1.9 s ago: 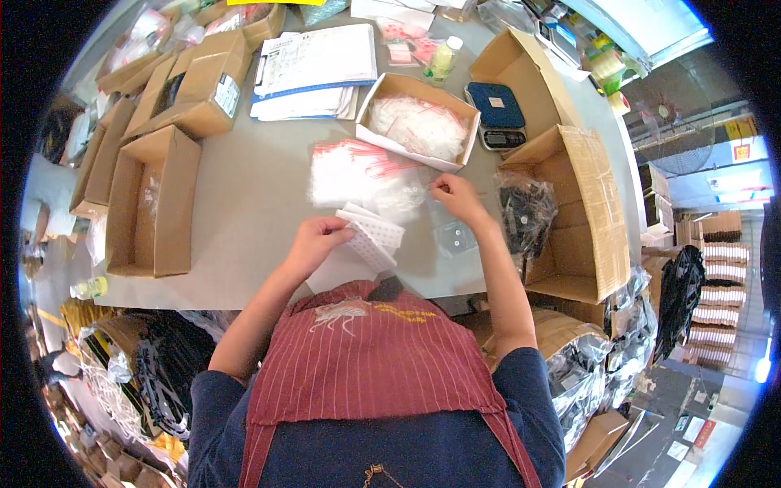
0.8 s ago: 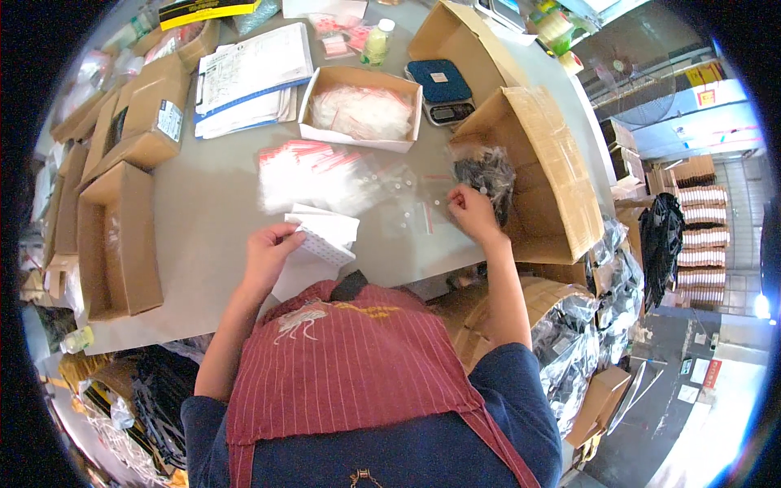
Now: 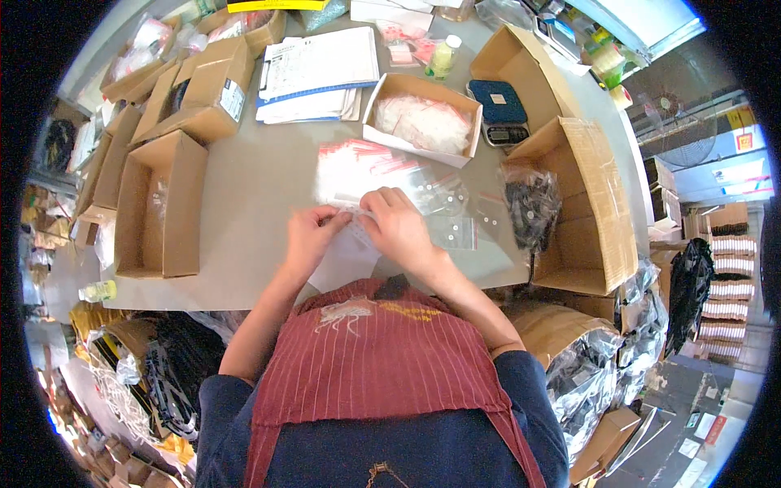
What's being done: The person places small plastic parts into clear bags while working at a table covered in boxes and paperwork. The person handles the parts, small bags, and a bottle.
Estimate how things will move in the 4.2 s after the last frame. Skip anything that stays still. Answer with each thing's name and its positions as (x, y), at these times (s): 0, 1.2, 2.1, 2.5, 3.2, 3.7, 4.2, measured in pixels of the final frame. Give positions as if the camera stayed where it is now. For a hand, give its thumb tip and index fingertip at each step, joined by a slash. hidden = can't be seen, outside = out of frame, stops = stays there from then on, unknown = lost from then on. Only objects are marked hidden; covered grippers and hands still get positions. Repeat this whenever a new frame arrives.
small clear zip bag with red strip: (449, 195) (449, 195) (449, 195) (449, 195) (445, 195) (426, 194) (436, 189)
left hand: (344, 220)/(343, 221) (338, 217)/(338, 222) (341, 222)/(344, 222) (350, 225)/(354, 226) (336, 220)/(342, 220) (334, 221)/(339, 220) (321, 224)/(325, 224)
right hand: (369, 217)/(372, 210) (448, 247)/(455, 249) (475, 215)/(484, 213) (365, 220)/(368, 213) (464, 202)/(464, 201) (441, 194)/(442, 188) (451, 189)/(459, 182)

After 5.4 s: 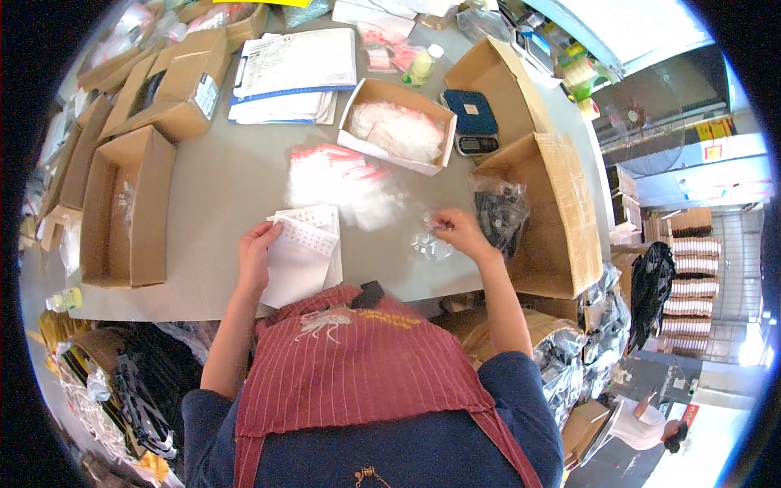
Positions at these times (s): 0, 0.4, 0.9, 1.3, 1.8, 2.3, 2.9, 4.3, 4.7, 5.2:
white sheet of small round stickers: (305, 240) (307, 232) (307, 236) (306, 239) (306, 239) (308, 244) (307, 238) (307, 240) (314, 237) (321, 221)
small clear zip bag with red strip: (430, 242) (438, 130) hidden hidden hidden hidden hidden hidden hidden hidden
small clear zip bag with red strip: (428, 234) (438, 130) hidden hidden hidden hidden hidden hidden hidden hidden
small clear zip bag with red strip: (388, 203) (388, 203) (398, 206) (398, 198) (428, 129) (446, 91) hidden hidden hidden hidden
left hand: (279, 225)/(285, 224) (280, 224)/(285, 223) (281, 227)/(287, 226) (283, 229)/(287, 228) (280, 232)/(287, 233) (281, 235)/(288, 238) (281, 230)/(287, 231) (289, 230)/(290, 222) (289, 227)/(289, 223) (297, 243)/(300, 230)
right hand: (439, 231)/(435, 219) (438, 133)/(449, 123) (413, 204)/(417, 200) (413, 202)/(420, 199) (435, 139)/(436, 138) (446, 96)/(453, 90) (397, 160)/(395, 153) (332, 228)/(331, 224) (339, 223)/(339, 222) (357, 209)/(354, 195)

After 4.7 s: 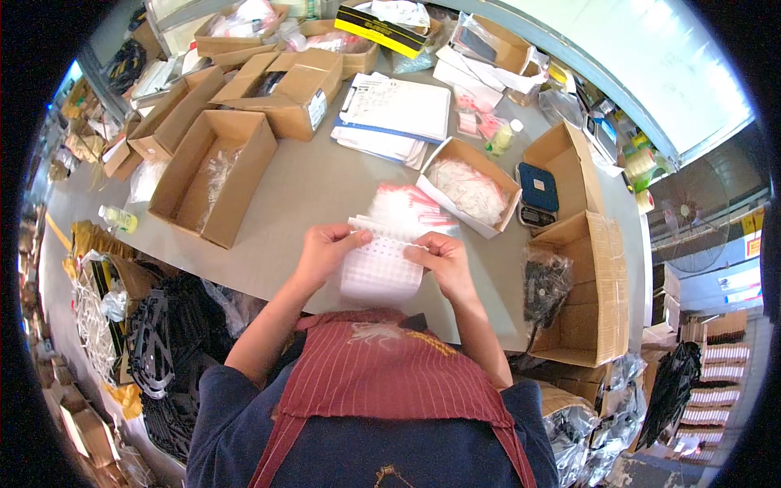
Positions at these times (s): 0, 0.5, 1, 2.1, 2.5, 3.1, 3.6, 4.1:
white sheet of small round stickers: (383, 256) (395, 243) (391, 254) (397, 272) (394, 276) (385, 257) (383, 253) (396, 251)
left hand: (365, 241)/(364, 238) (369, 255)/(374, 245) (375, 261)/(384, 255) (383, 266)/(389, 255) (382, 268)/(384, 257) (364, 252)/(369, 241) (362, 255)/(367, 244) (355, 260)/(370, 253)
right hand: (408, 250)/(408, 250) (428, 240)/(429, 228) (403, 260)/(403, 238) (404, 264)/(407, 259) (402, 261)/(399, 250) (414, 259)/(417, 248) (416, 254)/(420, 255) (442, 245)/(444, 237)

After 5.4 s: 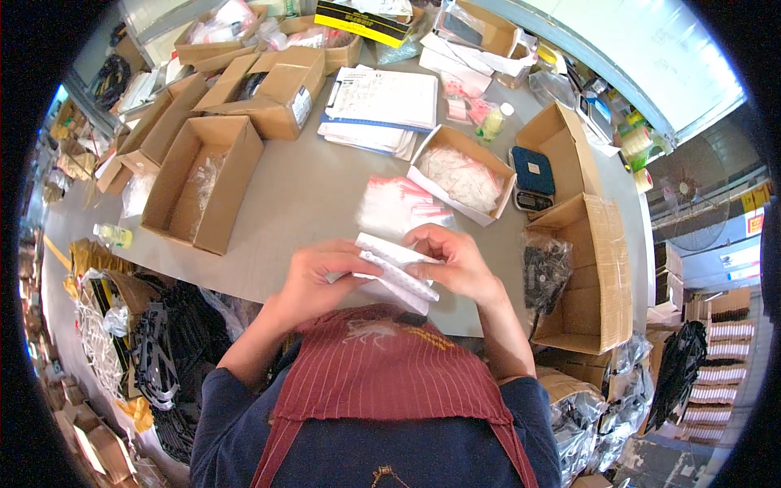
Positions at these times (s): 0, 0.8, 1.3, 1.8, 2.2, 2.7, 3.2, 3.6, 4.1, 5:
white sheet of small round stickers: (395, 271) (400, 287) (411, 293) (409, 290) (389, 274) (374, 265) (358, 268) (355, 264) (346, 263) (366, 256)
small clear zip bag with red strip: hidden hidden hidden hidden hidden hidden hidden (433, 238) (491, 275) (480, 260)
left hand: (362, 278)/(375, 270) (368, 284)/(383, 276) (372, 292)/(393, 287) (371, 291)/(393, 285) (358, 280)/(373, 272) (350, 276)/(367, 266) (341, 260)/(346, 251) (338, 252)/(341, 244) (329, 249)/(332, 241) (349, 256)/(354, 248)
right hand: (411, 269)/(406, 246) (406, 272)/(404, 262) (398, 273)/(392, 261) (397, 266)/(398, 249) (412, 272)/(412, 264) (409, 257)/(408, 246) (430, 248)/(424, 240) (448, 233)/(458, 233) (479, 263)/(489, 277) (469, 245)/(480, 244)

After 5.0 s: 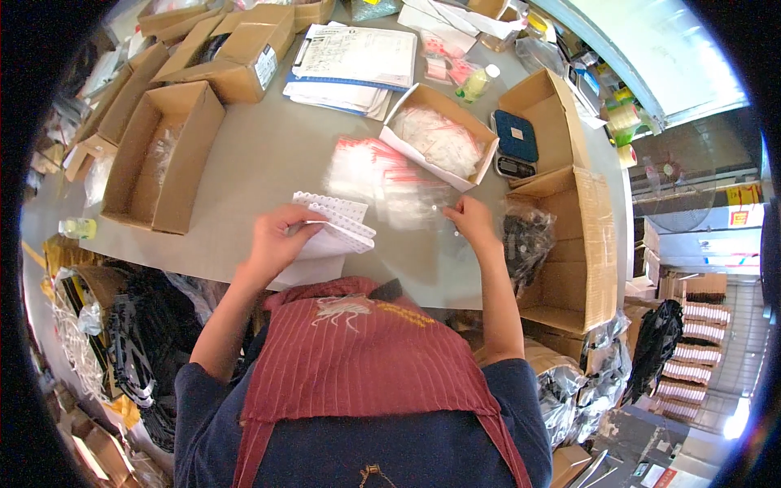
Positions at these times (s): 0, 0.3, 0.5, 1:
left hand: (315, 228)/(320, 218) (326, 234)/(335, 225) (329, 237)/(339, 228) (310, 227)/(314, 217)
right hand: (444, 210)/(456, 209) (386, 215)/(391, 207) (369, 218)/(371, 212) (416, 200)/(420, 198)

